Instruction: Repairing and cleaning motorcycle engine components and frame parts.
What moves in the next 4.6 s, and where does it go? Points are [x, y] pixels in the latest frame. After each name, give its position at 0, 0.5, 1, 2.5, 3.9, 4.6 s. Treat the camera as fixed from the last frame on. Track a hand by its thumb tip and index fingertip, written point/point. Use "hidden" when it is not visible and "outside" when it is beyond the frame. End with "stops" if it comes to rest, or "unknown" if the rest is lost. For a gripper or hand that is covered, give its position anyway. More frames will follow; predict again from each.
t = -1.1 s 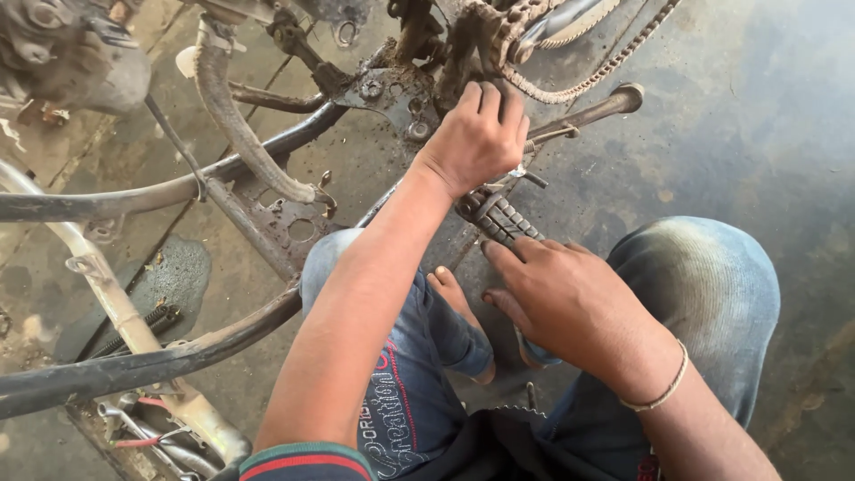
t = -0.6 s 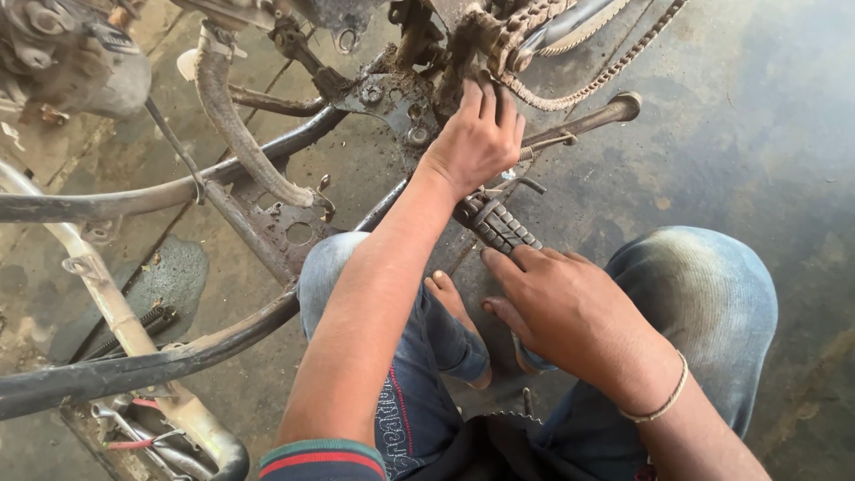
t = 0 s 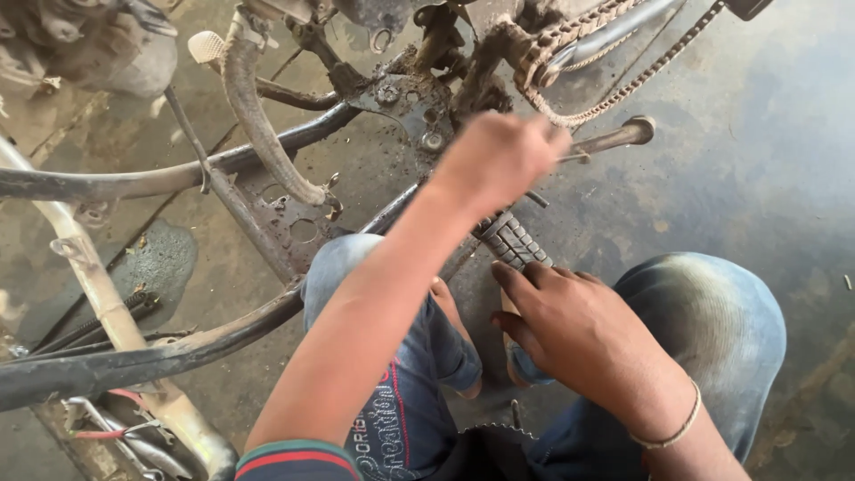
flat dark metal scraper blade: [508, 111] [492, 83] [471, 46] [460, 58] [557, 77] [566, 75]
left hand: [538, 129]/[540, 128] [494, 21]/[500, 6] [497, 34]/[496, 44] [473, 49]/[490, 39] [549, 76]/[552, 75] [558, 72]/[566, 71]
right hand: [504, 323]/[501, 274] [486, 327]/[478, 273] [486, 325]/[481, 272] [496, 323]/[495, 277] [500, 321]/[493, 270] [511, 324]/[514, 280]

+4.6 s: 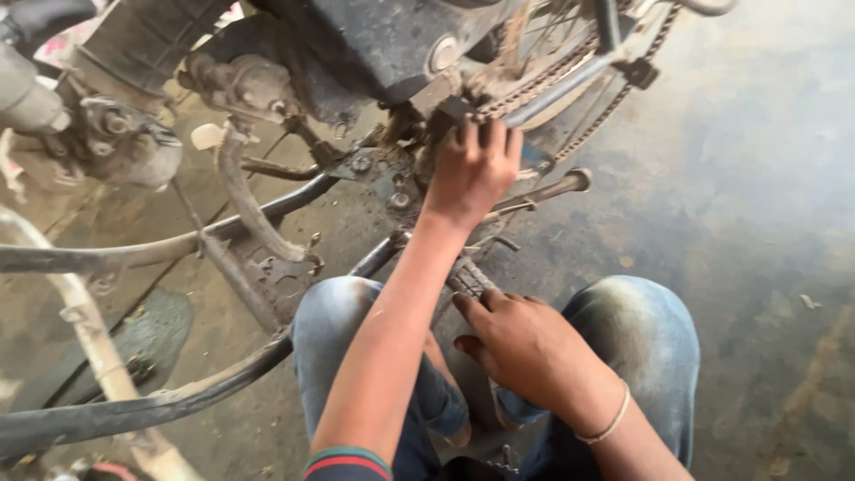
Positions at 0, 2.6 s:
flat dark metal scraper blade: [497, 136] [401, 311]
left hand: [490, 134]/[496, 133] [340, 369]/[329, 359]
right hand: [466, 345]/[468, 307] [492, 233]/[467, 260]

